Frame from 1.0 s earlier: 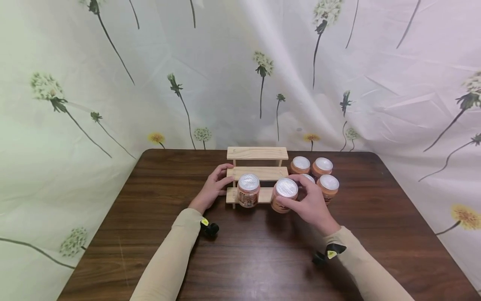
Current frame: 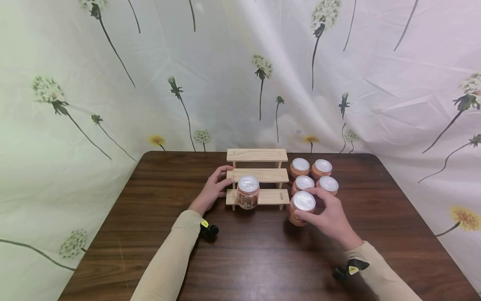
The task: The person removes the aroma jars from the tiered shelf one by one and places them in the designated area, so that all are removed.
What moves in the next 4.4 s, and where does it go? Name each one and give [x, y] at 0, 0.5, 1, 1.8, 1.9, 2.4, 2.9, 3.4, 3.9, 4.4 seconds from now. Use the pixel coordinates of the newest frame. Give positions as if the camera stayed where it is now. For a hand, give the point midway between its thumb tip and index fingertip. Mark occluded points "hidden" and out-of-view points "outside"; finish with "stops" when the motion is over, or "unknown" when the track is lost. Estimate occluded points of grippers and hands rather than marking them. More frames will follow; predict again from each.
right hand: [289, 202] [291, 207] [292, 209] [294, 209] [295, 208] [298, 208] [298, 207] [293, 193] [257, 194] [244, 188]

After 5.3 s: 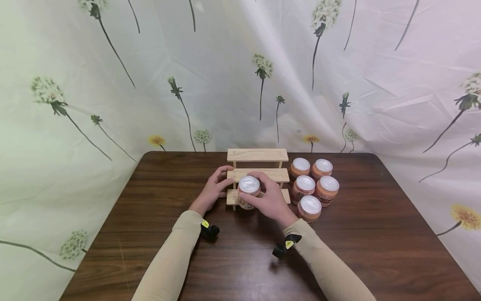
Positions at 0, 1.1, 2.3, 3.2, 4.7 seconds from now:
orange aroma jar with white lid: [249, 192] [261, 197] [306, 190] [336, 191] [332, 213]
right hand: [235, 184] [245, 191] [290, 183] [323, 183] [320, 206]

